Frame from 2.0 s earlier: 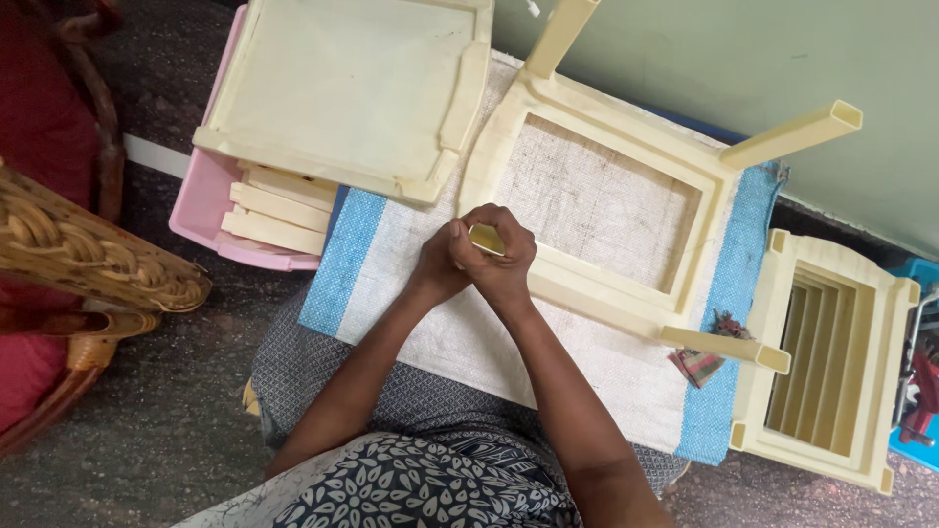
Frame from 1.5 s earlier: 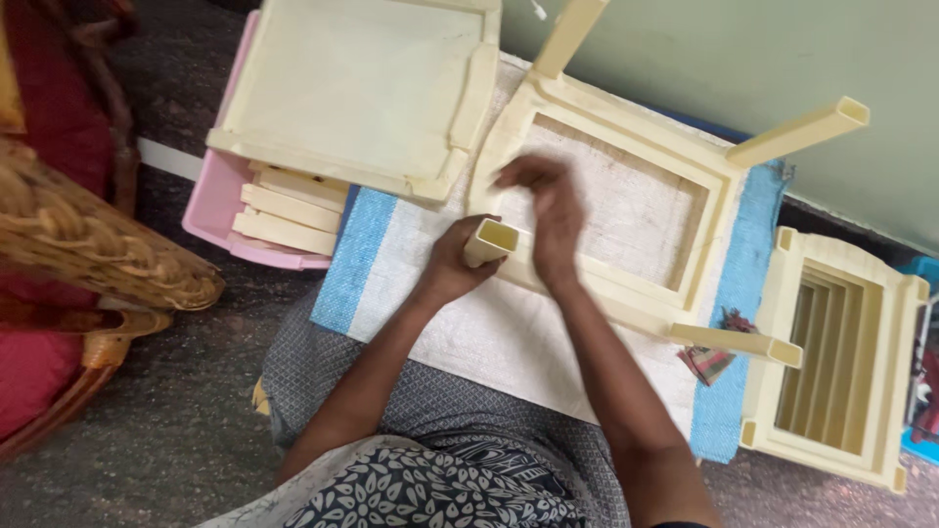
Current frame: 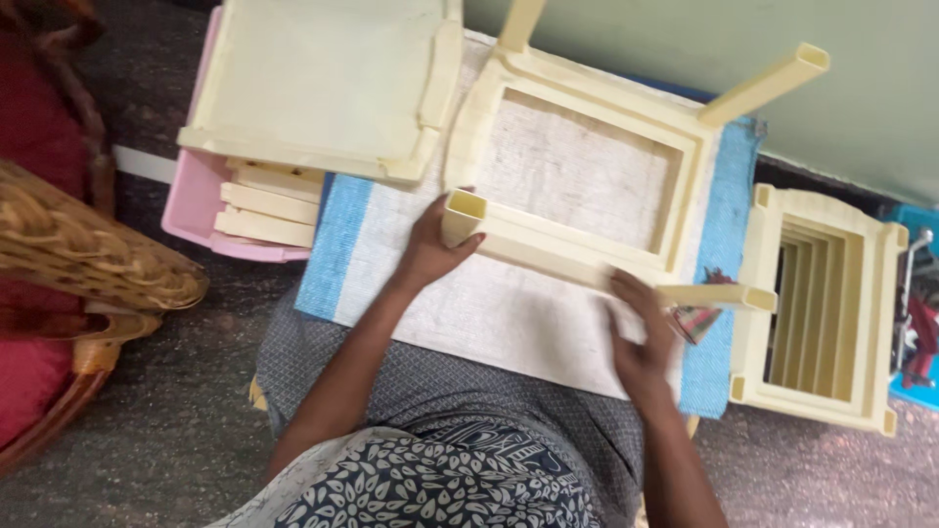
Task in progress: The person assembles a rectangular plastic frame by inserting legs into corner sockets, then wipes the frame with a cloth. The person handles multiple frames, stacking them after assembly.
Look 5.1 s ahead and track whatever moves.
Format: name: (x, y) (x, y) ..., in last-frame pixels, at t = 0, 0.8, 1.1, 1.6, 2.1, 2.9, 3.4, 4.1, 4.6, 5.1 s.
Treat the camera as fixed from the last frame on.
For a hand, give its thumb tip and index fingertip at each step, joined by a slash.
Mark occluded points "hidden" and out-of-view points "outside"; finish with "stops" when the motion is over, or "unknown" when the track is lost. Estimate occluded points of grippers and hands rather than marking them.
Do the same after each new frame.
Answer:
cream plastic frame with four legs: (584, 173) (572, 171) (569, 173) (571, 174) (573, 183) (571, 187) (571, 186) (581, 192) stops
left hand: (481, 237)/(462, 190) (609, 306)/(628, 244) (609, 305)/(622, 248) (612, 310)/(635, 254) (613, 318)/(636, 258) (624, 323)/(638, 264) (622, 322)/(639, 261) (443, 274)/(410, 235) (465, 248)/(464, 219) (465, 247)/(463, 222)
right hand: (615, 295)/(621, 280) (704, 284)/(717, 284) (704, 287)/(717, 286) (792, 179)/(801, 171) (684, 215)/(699, 186) (748, 92)/(790, 71) (734, 108)/(777, 83) (643, 279)/(648, 255) (470, 264)/(478, 239) (470, 260)/(474, 240)

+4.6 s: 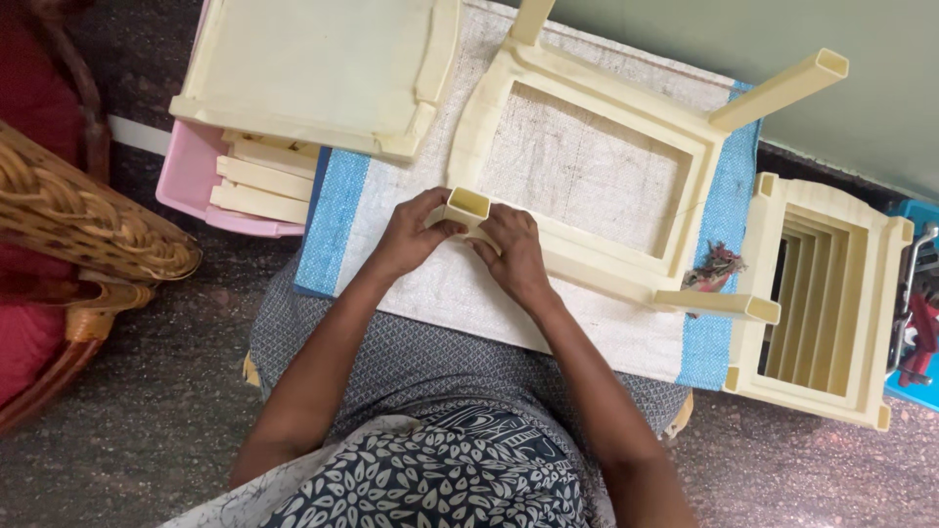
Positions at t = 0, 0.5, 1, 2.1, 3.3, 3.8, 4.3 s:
cream plastic top panel: (320, 56) (320, 56) (320, 56) (318, 43) hidden hidden outside
left hand: (463, 227)/(464, 198) (464, 227)/(462, 202) (319, 149)/(308, 149) (297, 130)/(299, 110) unknown
right hand: (468, 245)/(477, 220) (468, 241)/(473, 221) (468, 245)/(472, 220) (466, 242)/(470, 216) (561, 254)/(570, 218) outside outside

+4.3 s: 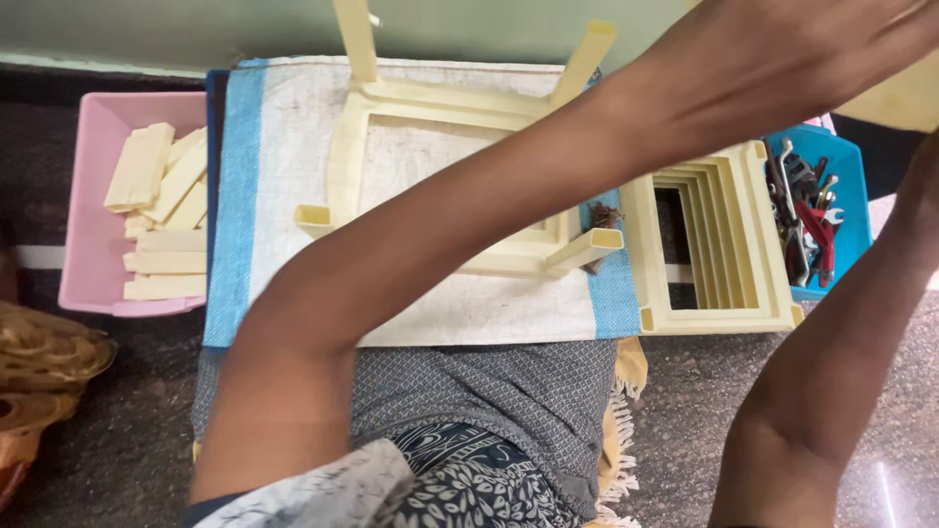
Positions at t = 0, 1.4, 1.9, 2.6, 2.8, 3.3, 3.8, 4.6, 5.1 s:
cream plastic top panel: (888, 88) (648, 53) (635, 51) (627, 86) stops
cream plastic frame without legs: (707, 235) (707, 235) (707, 235) (717, 247) (712, 246) (707, 248) (727, 247) (708, 244) (708, 236)
right hand: (919, 65)/(934, 57) (678, 97)/(701, 80) (675, 93)/(712, 73) (641, 257)/(676, 232) (635, 283)/(671, 257) (644, 282)/(660, 270) (691, 264)/(691, 266) (653, 320)/(707, 282) (655, 301)/(701, 267)

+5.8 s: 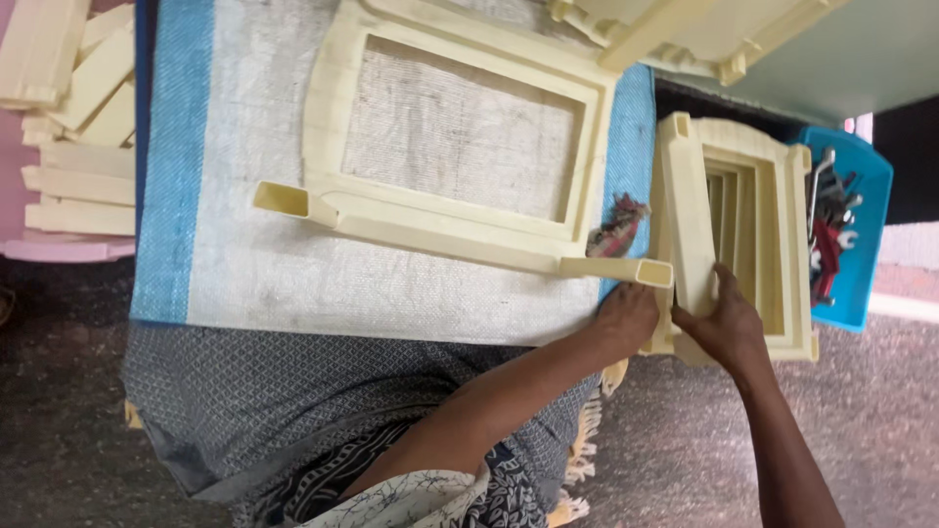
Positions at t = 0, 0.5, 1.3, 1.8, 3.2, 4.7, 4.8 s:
cream plastic frame without legs: (738, 239) (739, 248) (738, 243) (765, 247) (733, 251) outside outside
left hand: (641, 315)/(641, 298) (645, 315)/(657, 292) (638, 333)/(663, 278) (632, 340)/(634, 310) (645, 368)/(659, 306) (815, 412)/(809, 385) (808, 439)/(805, 395)
right hand: (671, 314)/(725, 267) (678, 237)/(735, 201) (663, 174)/(712, 113) (714, 161)/(768, 102) (765, 337)/(774, 346) outside outside

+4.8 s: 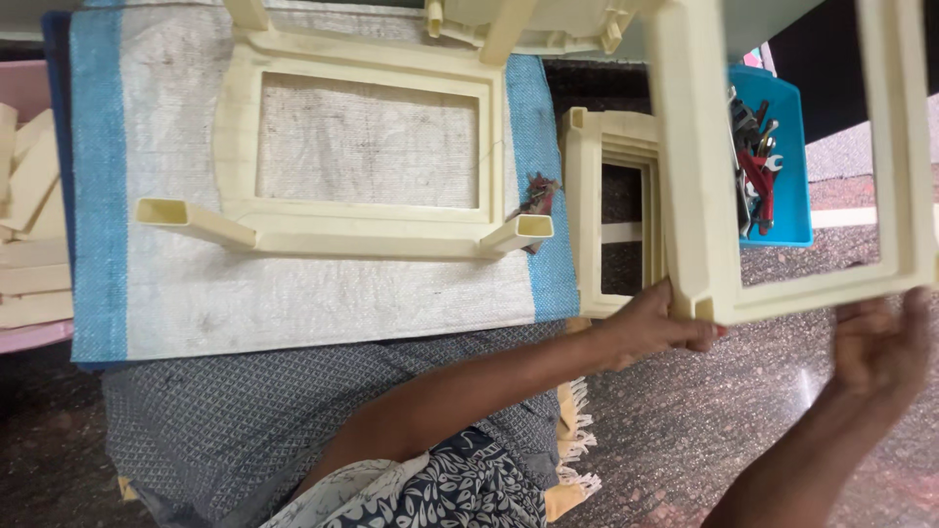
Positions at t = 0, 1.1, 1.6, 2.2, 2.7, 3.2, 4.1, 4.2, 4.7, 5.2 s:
cream plastic frame with four legs: (368, 142) (368, 142) (368, 142) (381, 140) (409, 135) (412, 137) (417, 138) (417, 138) (421, 138) (454, 164)
cream plastic frame without legs: (800, 139) (450, 99) (21, 113) (51, 95) (62, 108) (64, 121) (52, 139) (53, 140) (42, 140) (67, 141)
small red checked cloth: (538, 198) (538, 198) (538, 198) (538, 198) (538, 198) (540, 228) (596, 214) (590, 219) (514, 239) (550, 241)
left hand: (721, 331)/(719, 297) (247, 266)/(260, 207) outside outside outside outside/(4, 275) outside/(11, 281) outside/(13, 284) outside/(14, 287) (2, 329)/(28, 291)
right hand: outside/(912, 275) (651, 95)/(659, 75) (555, 223)/(571, 161) (523, 237)/(527, 213) (549, 213)/(560, 179) (521, 238)/(558, 186) (580, 213)/(591, 212) (569, 221)/(586, 211) (520, 200)/(540, 200) (571, 212)/(581, 204)

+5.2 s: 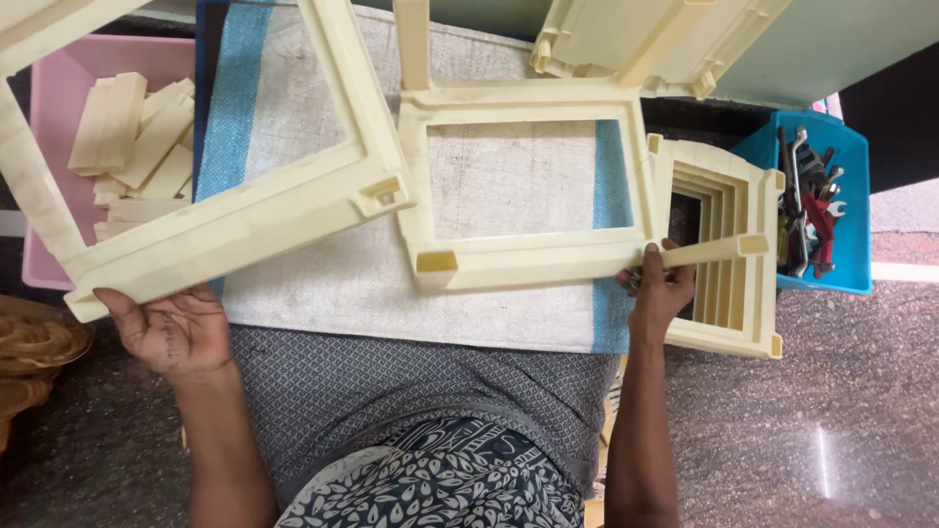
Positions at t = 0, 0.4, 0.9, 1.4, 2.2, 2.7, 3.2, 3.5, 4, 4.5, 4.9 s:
cream plastic frame with four legs: (528, 179) (584, 216) (624, 237) (623, 229) stops
cream plastic frame without legs: (183, 117) (252, 122) (350, 160) (352, 159) (367, 154) (368, 156) (365, 157) (360, 155) stops
small red checked cloth: (631, 279) (689, 320) (708, 349) (680, 409) (265, 231) (335, 171) (332, 186) (249, 213) (157, 172) (201, 59) outside
left hand: (97, 294)/(124, 259) (168, 281)/(191, 257) (280, 274)/(296, 249) (351, 304)/(376, 303) (265, 194)/(194, 160) (267, 195)/(197, 158) (264, 197)/(194, 159) (221, 185)/(184, 165) (174, 192)/(191, 171) (231, 185)/(193, 165) (231, 186)/(195, 165)
right hand: (651, 249)/(659, 242) (710, 291)/(716, 284) (723, 323)/(740, 311) (766, 331)/(776, 319) (317, 273)/(302, 243) (429, 214)/(422, 209) (427, 201)/(421, 210) (381, 226)/(367, 229) (238, 190)/(222, 181) (300, 85)/(296, 90) (436, 39)/(448, 41)

